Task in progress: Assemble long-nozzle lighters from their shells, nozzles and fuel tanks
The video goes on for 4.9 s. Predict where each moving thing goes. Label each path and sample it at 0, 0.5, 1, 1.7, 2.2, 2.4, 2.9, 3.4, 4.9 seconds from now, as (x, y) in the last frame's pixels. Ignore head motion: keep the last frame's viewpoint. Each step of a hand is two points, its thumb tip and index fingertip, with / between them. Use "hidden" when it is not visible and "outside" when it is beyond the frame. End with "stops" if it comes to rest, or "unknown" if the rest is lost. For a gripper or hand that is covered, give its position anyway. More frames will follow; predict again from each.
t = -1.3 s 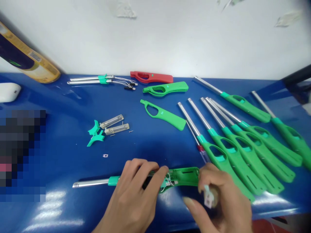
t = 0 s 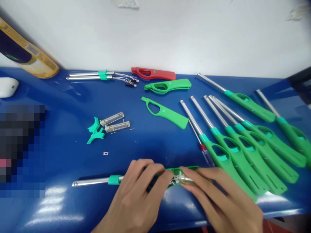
green lighter body with metal nozzle: (155, 177) (156, 177) (156, 177) (156, 178) (155, 177) (155, 177) (154, 176) (155, 175) (141, 189)
clear fuel tank: (192, 181) (192, 182) (192, 183) (191, 183) (188, 177) (186, 175) (186, 175) (187, 175) hidden
green shell half: (166, 113) (166, 113) (166, 113) (166, 113) (166, 113) (166, 113) (166, 113) (166, 113) (166, 188)
left hand: (154, 183)/(171, 175) (158, 186)/(171, 177) (157, 184)/(171, 176) (157, 185)/(171, 177) (157, 191)/(167, 177) (154, 188)/(165, 174) (153, 194)/(165, 183) (150, 189)/(170, 180) (112, 192)/(121, 171)
right hand: (197, 183)/(185, 170) (194, 182)/(186, 177) (191, 183)/(186, 177) (190, 185)/(181, 176) (193, 179)/(182, 171) (191, 179)/(178, 169) (195, 179)/(176, 168) (202, 183)/(175, 168) (205, 213)/(167, 177)

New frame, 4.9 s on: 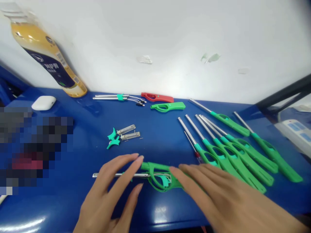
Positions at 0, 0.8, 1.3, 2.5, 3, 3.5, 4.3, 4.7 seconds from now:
green lighter body with metal nozzle: (155, 177) (154, 179) (156, 178) (157, 178) (165, 186) (167, 196) (146, 187) (133, 194)
green shell half: (173, 174) (171, 180) (173, 180) (173, 180) (181, 189) (183, 202) (163, 186) (150, 190)
left hand: (132, 182)/(141, 162) (129, 180)/(150, 172) (132, 180)/(151, 173) (137, 178)/(150, 171) (132, 184)/(146, 172) (137, 200)/(153, 185) (136, 199)/(142, 178) (145, 193)/(149, 187)
right hand: (199, 189)/(172, 169) (189, 189)/(169, 176) (193, 187)/(170, 174) (183, 182)/(167, 168) (196, 186)/(174, 175) (194, 203)/(175, 186) (181, 196)/(172, 181) (164, 196)/(155, 185)

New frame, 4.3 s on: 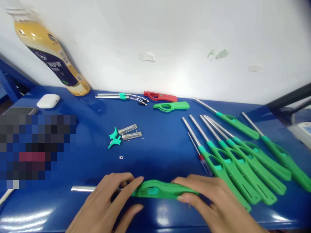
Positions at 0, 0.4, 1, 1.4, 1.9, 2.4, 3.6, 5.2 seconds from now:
green lighter body with metal nozzle: (147, 190) (134, 197) (129, 187) (125, 183) (125, 182) (125, 183) (128, 183) (128, 185)
green shell half: (164, 189) (151, 193) (147, 181) hidden hidden hidden hidden hidden
small screw: (143, 138) (143, 138) (143, 138) (143, 138) (143, 140) (149, 143) (171, 170) hidden
left hand: (136, 201)/(142, 180) (145, 196)/(150, 189) (137, 182)/(147, 177) (142, 181)/(146, 169) (143, 181)/(146, 169) (143, 183)/(146, 170) (144, 184)/(150, 172) (142, 189)/(149, 174)
right hand: (183, 201)/(174, 184) (164, 200)/(156, 187) (172, 181)/(165, 170) (153, 143)/(149, 143) (150, 140)/(147, 143) (156, 145)/(151, 143) (177, 171)/(171, 172) unknown

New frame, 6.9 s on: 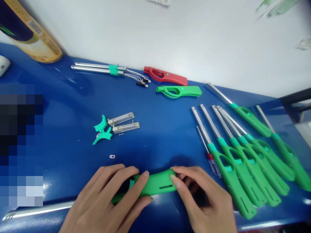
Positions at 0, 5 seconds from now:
small screw: (173, 172) (173, 179)

